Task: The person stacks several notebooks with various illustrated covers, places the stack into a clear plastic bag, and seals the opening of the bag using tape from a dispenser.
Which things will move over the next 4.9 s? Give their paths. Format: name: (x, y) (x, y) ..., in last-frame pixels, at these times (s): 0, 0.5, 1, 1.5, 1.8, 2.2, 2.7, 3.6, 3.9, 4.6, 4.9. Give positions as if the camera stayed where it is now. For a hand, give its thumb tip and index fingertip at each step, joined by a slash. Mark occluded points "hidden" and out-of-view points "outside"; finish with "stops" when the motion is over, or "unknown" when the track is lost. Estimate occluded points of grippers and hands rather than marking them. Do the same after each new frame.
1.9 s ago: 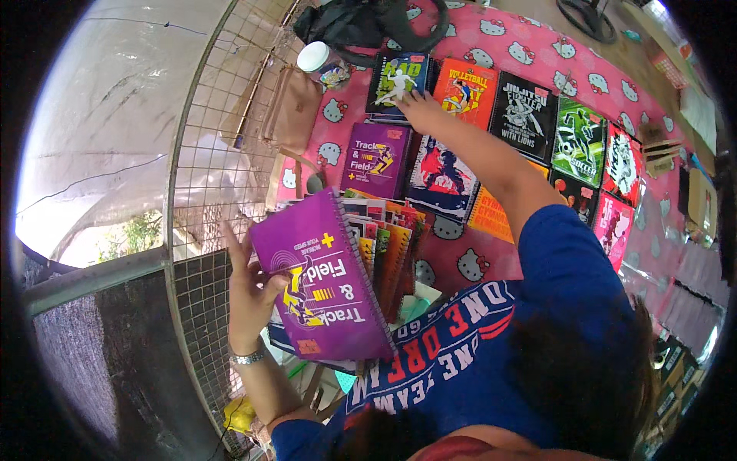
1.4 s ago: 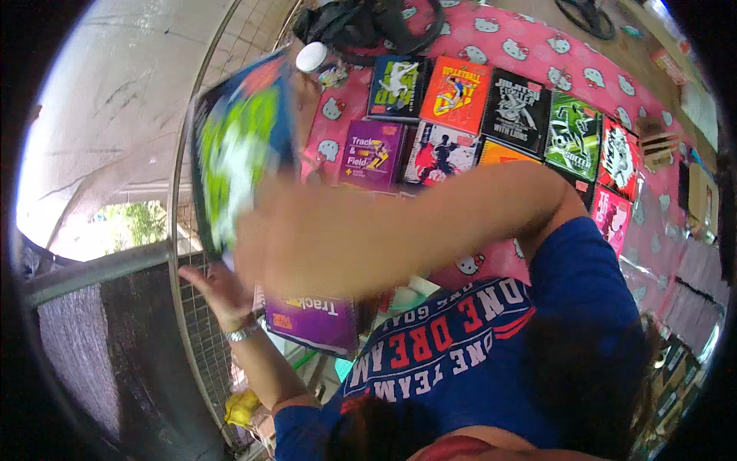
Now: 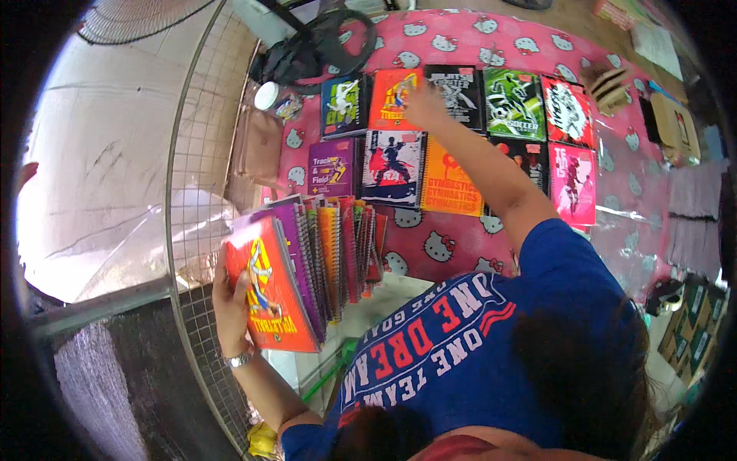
orange volleyball notebook: (267, 286) (265, 266) (286, 214) hidden hidden hidden hidden hidden hidden hidden hidden
black jiujitsu notebook: (454, 97) (343, 139) (259, 282) (267, 293) hidden hidden hidden hidden hidden hidden hidden
green soccer notebook: (514, 104) (514, 104) (540, 106) (256, 153) (256, 281) (296, 297) stops
red baseball notebook: (568, 112) (568, 112) (568, 112) (568, 112) (568, 112) (581, 113) (378, 193) hidden hidden hidden hidden
pink tennis notebook: (573, 182) (573, 182) (573, 182) (573, 182) (573, 182) (573, 182) (582, 191) (256, 270) (252, 282) (262, 330) (285, 302)
black basketball notebook: (522, 164) (522, 164) (522, 164) (522, 164) (522, 164) (522, 164) (522, 164) (522, 164) (517, 177) (247, 260) (247, 286)
orange gymnastics notebook: (453, 179) (453, 179) (453, 179) (453, 179) (453, 179) (453, 179) (453, 179) (453, 179) (453, 179) (449, 171) (195, 227)
left hand: (246, 273)/(228, 246) (219, 259)/(207, 235) (223, 273)/(205, 242) (211, 263)/(211, 241) (233, 268)/(206, 241) (298, 202)/(299, 164) (313, 197)/(269, 124) (240, 276)/(220, 240) (205, 252)/(198, 217) (233, 277)/(209, 243) (203, 279)/(193, 249)
right hand: (406, 105)/(408, 86) (329, 88)/(330, 76) (492, 98)/(498, 88) (312, 162)/(290, 146) (399, 98)/(395, 81) (554, 114)/(553, 116) (543, 184)/(556, 153) (401, 174)/(366, 151) (511, 214)/(510, 189) (442, 202)/(445, 190) (282, 206)/(258, 194)

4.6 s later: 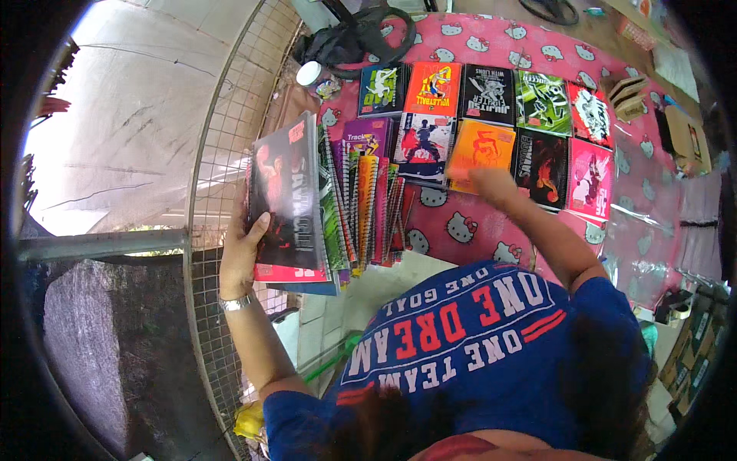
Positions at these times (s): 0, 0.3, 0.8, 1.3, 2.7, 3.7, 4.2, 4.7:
pink tennis notebook: (288, 273) (318, 244) hidden hidden hidden hidden hidden hidden
black basketball notebook: (288, 196) (281, 224) hidden hidden hidden hidden hidden hidden
orange gymnastics notebook: (480, 156) (263, 124) (293, 198) (304, 275) (297, 309) hidden hidden hidden
white and navy martial arts notebook: (423, 146) (423, 146) (429, 147) (256, 139) hidden hidden hidden hidden
purple Track & Field notebook: (366, 141) (366, 141) (366, 141) (366, 141) (285, 224) hidden hidden hidden
stack of spiral notebooks: hidden hidden hidden hidden hidden (183, 235) (564, 336) (651, 263)
left hand: (268, 215)/(248, 182) (236, 213)/(229, 187) (271, 251)/(253, 215) (184, 240)/(212, 213) (240, 199)/(272, 198) (130, 233)/(142, 194) (532, 292)/(557, 270) (644, 273)/(653, 233)
right hand: (472, 183)/(475, 173) (343, 130)/(325, 113) (435, 178)/(431, 167) (199, 202)/(194, 200) (292, 221)/(319, 155) (91, 255)/(92, 103) (586, 342)/(590, 376) (639, 291)/(657, 280)

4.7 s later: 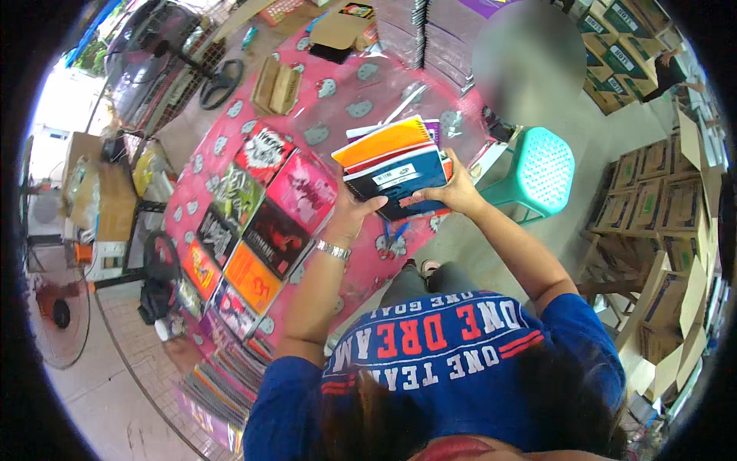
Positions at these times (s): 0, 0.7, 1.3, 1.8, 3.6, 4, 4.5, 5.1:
stack of spiral notebooks: (394, 169) (410, 176) (407, 142) (387, 132) (385, 134) (387, 130) (387, 129) (384, 122)
clear plastic bag: (386, 115) (386, 115) (386, 115) (386, 115) (384, 138) (383, 134) (379, 128) (386, 123)
left hand: (384, 196)/(361, 156) (407, 194)/(389, 172) (393, 178)/(377, 152) (365, 127)/(360, 130) (427, 161)/(406, 142) (425, 160)/(406, 142) (402, 150)/(392, 134) (381, 131)/(367, 104)
right hand: (419, 195)/(433, 153) (432, 177)/(425, 143) (421, 133)/(423, 106) (402, 110)/(419, 125) (354, 93)/(346, 88) (353, 92)/(350, 90) (364, 99)/(357, 92) (387, 116)/(381, 115)

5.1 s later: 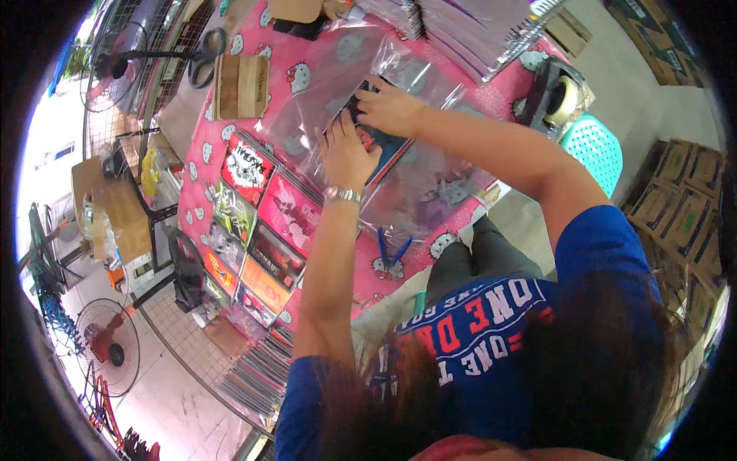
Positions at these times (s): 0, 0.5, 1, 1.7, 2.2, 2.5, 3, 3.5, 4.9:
stack of spiral notebooks: (371, 129) (372, 123) (366, 123) (366, 123) (368, 123) (371, 127) (369, 87) (383, 163) (384, 158)
clear plastic bag: (374, 129) (377, 125) (373, 123) (370, 123) (363, 127) (370, 129) (371, 96) (388, 167) (386, 173)
left hand: (368, 143)/(343, 113) (361, 133)/(356, 129) (362, 139)/(354, 128) (396, 155)/(361, 127) (405, 155)/(370, 129) (353, 141)/(333, 138) (265, 113)/(320, 81) (306, 224)/(323, 171) (426, 202)/(406, 157)
right hand: (375, 117)/(369, 113) (385, 189)/(370, 153) (501, 143)/(511, 126) (408, 137)/(412, 141) (385, 128)/(385, 113) (384, 150)/(362, 122) (393, 127)/(416, 69) (428, 191)/(427, 134) (492, 115)/(493, 120)

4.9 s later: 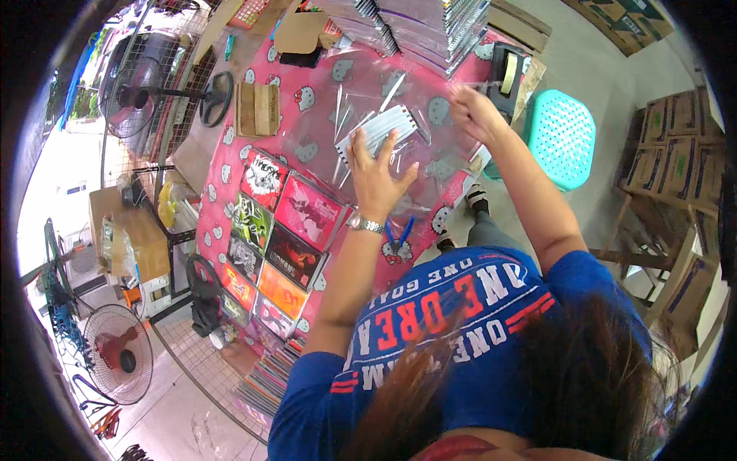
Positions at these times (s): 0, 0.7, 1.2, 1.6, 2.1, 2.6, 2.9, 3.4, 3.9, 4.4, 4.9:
left hand: (416, 167)/(394, 132) (411, 169)/(393, 132) (408, 167)/(392, 131) (406, 166)/(390, 131) (408, 163)/(390, 134) (371, 178)/(323, 165) (381, 168)/(332, 153) (351, 140)/(346, 122) (368, 155)/(360, 143) (362, 140)/(352, 126) (356, 132)/(350, 123)
right hand: (457, 96)/(458, 99) (487, 148)/(487, 155) (489, 150)/(489, 156) (374, 136)/(376, 137) (375, 145)/(380, 125) (393, 141)/(385, 120) (369, 144)/(357, 127) (348, 102)/(331, 78) (383, 147)/(356, 111) (503, 100)/(499, 108) (395, 86)/(400, 95)

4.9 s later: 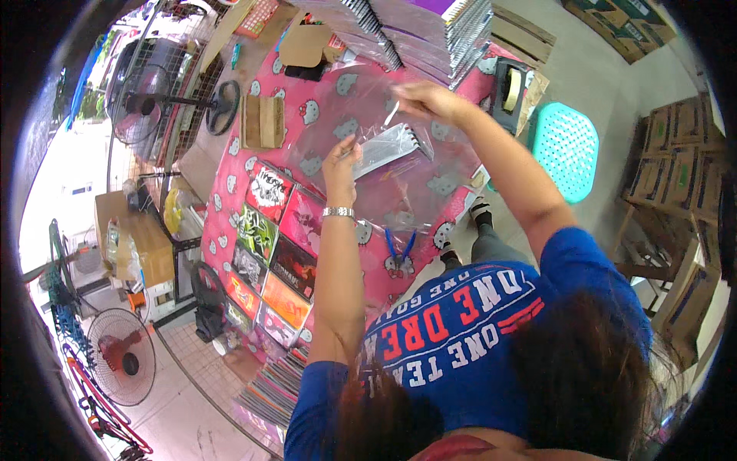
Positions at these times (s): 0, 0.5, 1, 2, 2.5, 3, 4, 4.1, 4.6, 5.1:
stack of spiral notebooks: (383, 150) (386, 154) (385, 183) (377, 196) (375, 196) (377, 191) (381, 191) (384, 190) (383, 196) (386, 188)
clear plastic bag: (383, 148) (386, 151) (381, 175) (373, 189) (372, 191) (375, 183) (379, 182) (382, 181) (382, 193) (386, 181)
left hand: (360, 147)/(354, 138) (338, 164)/(334, 157) (375, 214)/(361, 193) (339, 201)/(328, 183) (349, 225)/(351, 204) (347, 209)/(348, 192) (416, 218)/(394, 188) (418, 218)/(398, 188) (417, 215)/(399, 188) (390, 218)/(376, 189)
right hand: (399, 102)/(403, 112) (371, 151)/(353, 135) (430, 188)/(407, 146) (413, 204)/(404, 188) (409, 228)/(390, 205) (410, 231)/(383, 209) (502, 127)/(501, 132) (505, 118)/(504, 123) (373, 183)/(379, 176) (372, 164)/(378, 139)

